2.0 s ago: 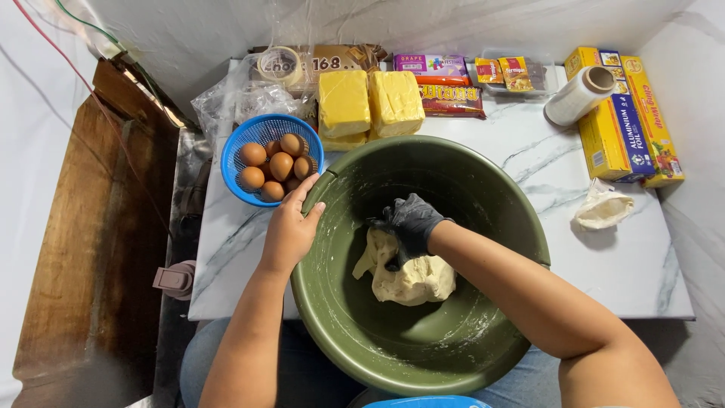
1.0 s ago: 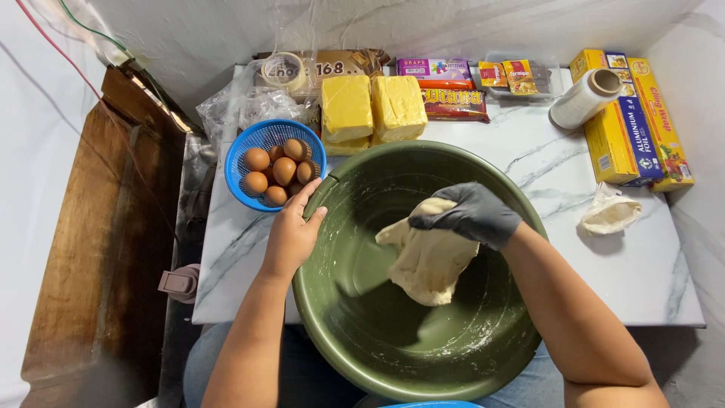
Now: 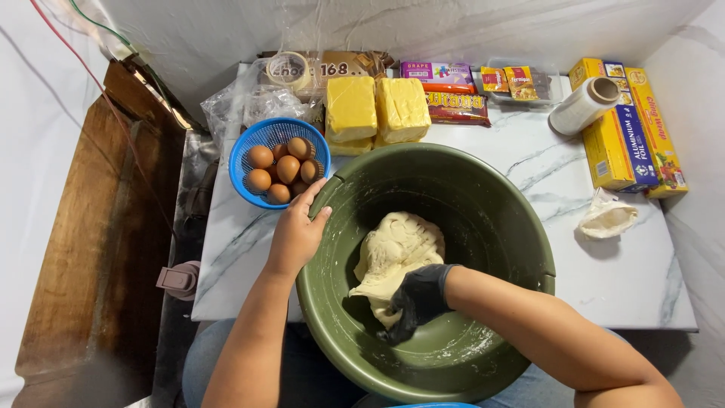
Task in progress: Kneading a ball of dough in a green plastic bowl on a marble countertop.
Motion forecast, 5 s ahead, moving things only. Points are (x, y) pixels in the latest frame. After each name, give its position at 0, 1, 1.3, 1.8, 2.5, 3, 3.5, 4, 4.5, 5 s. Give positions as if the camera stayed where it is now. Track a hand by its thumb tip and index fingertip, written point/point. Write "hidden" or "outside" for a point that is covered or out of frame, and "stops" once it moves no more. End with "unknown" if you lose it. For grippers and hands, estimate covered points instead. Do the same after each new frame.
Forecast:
pale dough ball: (397, 261) (388, 283) (385, 281) (385, 285) (383, 278) (381, 279) (381, 275) (385, 277) (388, 275) (382, 286)
right hand: (395, 297)/(397, 298) (387, 276)/(361, 236) (370, 264)/(367, 240) (366, 269)/(361, 238) (451, 290)/(387, 234) (390, 251)/(381, 246) (394, 266)/(384, 260) (420, 283)/(413, 261) (430, 272)/(428, 249) (386, 288)/(361, 270)

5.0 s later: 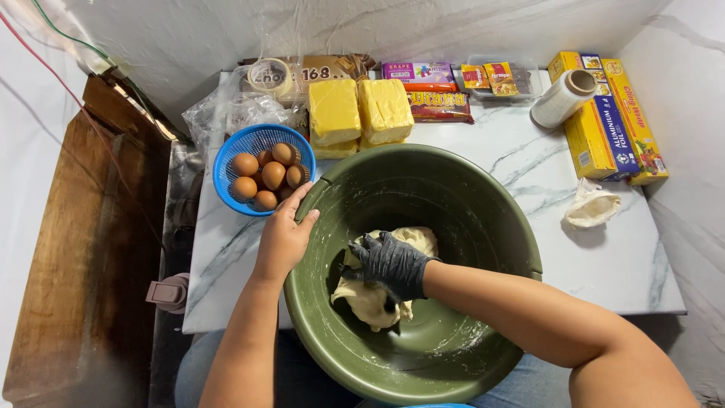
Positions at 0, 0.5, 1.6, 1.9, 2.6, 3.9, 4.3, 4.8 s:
pale dough ball: (376, 288) (378, 274) (396, 223) (397, 224) (401, 229) (407, 221) (405, 231) (409, 226)
green plastic bowl: (412, 274) (412, 275) (436, 232) (435, 232) (438, 241) stops
right hand: (380, 289)/(354, 272) (356, 264)/(344, 244) (385, 262)/(357, 230) (373, 245)/(355, 225) (385, 260)/(380, 255) (366, 251)/(353, 240) (381, 241)/(372, 210) (380, 273)/(350, 245)

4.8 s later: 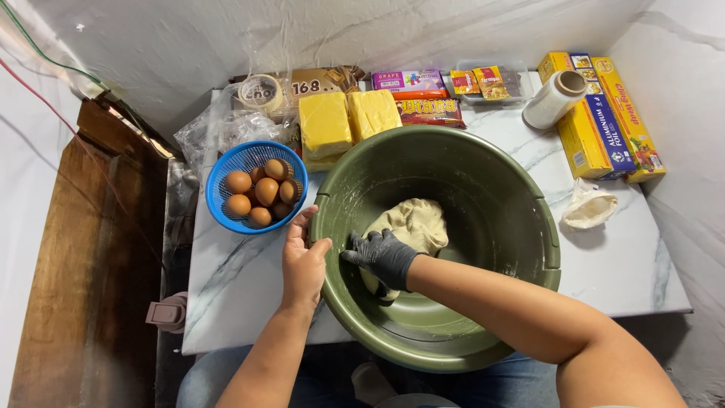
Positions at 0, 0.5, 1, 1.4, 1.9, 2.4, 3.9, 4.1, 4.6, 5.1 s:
pale dough ball: (406, 235) (393, 237) (404, 238) (405, 233) (399, 247) (404, 235) (406, 277) (405, 277) (384, 253) (393, 246)
green plastic bowl: (435, 248) (435, 251) (436, 249) (435, 248) (435, 249) (435, 249) (436, 250) (433, 251) (424, 238) (424, 238)
left hand: (334, 244)/(318, 208) (334, 246)/(318, 210) (336, 245)/(319, 209) (334, 246)/(318, 209) (334, 246)/(317, 208) (332, 246)/(315, 209) (331, 243)/(291, 203) (330, 244)/(296, 203) (323, 251)/(301, 197) (321, 253)/(299, 200)
right hand: (379, 282)/(348, 256) (363, 213)/(360, 197) (394, 293)/(361, 258) (354, 272)/(342, 251) (385, 258)/(366, 243) (361, 277)/(347, 257) (415, 279)/(400, 270) (413, 274)/(400, 263) (397, 250)/(391, 234) (388, 217)/(390, 200)

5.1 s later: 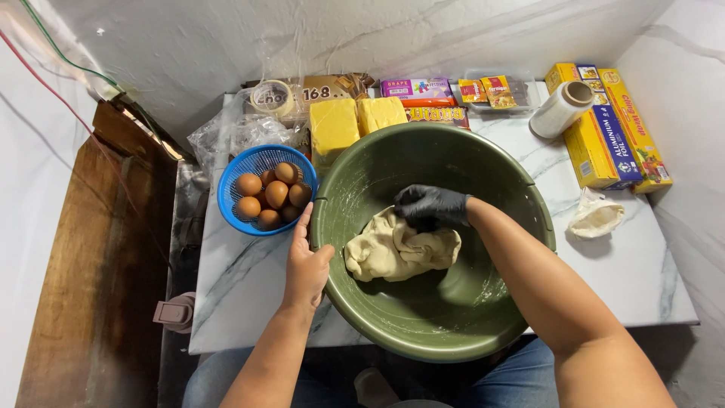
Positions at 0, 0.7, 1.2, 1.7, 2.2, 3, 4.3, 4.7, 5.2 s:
pale dough ball: (399, 249) (390, 269) (406, 277) (387, 262) (399, 251) (384, 248) (381, 257) (387, 255) (390, 253)
right hand: (394, 221)/(396, 204) (407, 258)/(405, 258) (407, 256)/(407, 271) (378, 242)/(389, 250) (407, 238)/(404, 212) (408, 240)/(395, 214) (381, 249)/(376, 240) (390, 255)/(372, 206) (388, 218)/(381, 198)

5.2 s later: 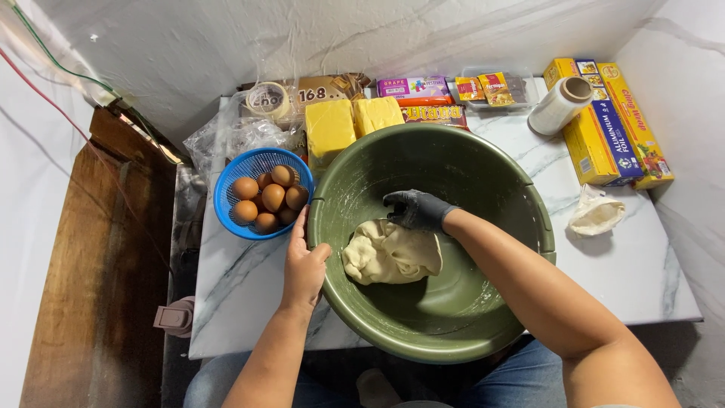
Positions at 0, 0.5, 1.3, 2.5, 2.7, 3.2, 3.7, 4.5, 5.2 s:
pale dough ball: (391, 254) (387, 264) (385, 257) (393, 253) (394, 254) (393, 261) (397, 265) (437, 279) (412, 264)
right hand: (388, 219)/(381, 199) (411, 282)/(379, 232) (386, 242)/(382, 218) (392, 245)/(378, 190) (383, 220)/(377, 192) (375, 243)/(355, 242) (378, 249)/(366, 250) (415, 258)/(410, 257) (392, 255)/(391, 253)

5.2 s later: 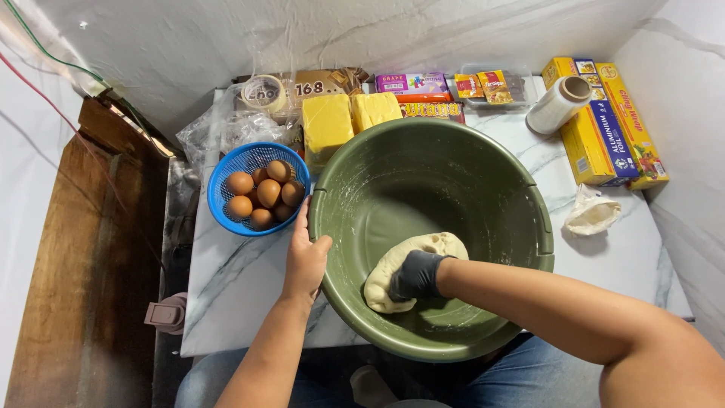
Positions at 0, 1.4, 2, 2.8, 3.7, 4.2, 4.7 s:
pale dough ball: (408, 266) (396, 247) (407, 256) (437, 261) (407, 234) (408, 239) (409, 275)
right hand: (388, 256)/(386, 254) (353, 221)/(354, 209) (375, 243)/(367, 236) (440, 276)/(435, 243) (416, 232)/(402, 208) (378, 216)/(380, 191) (413, 296)/(389, 284)

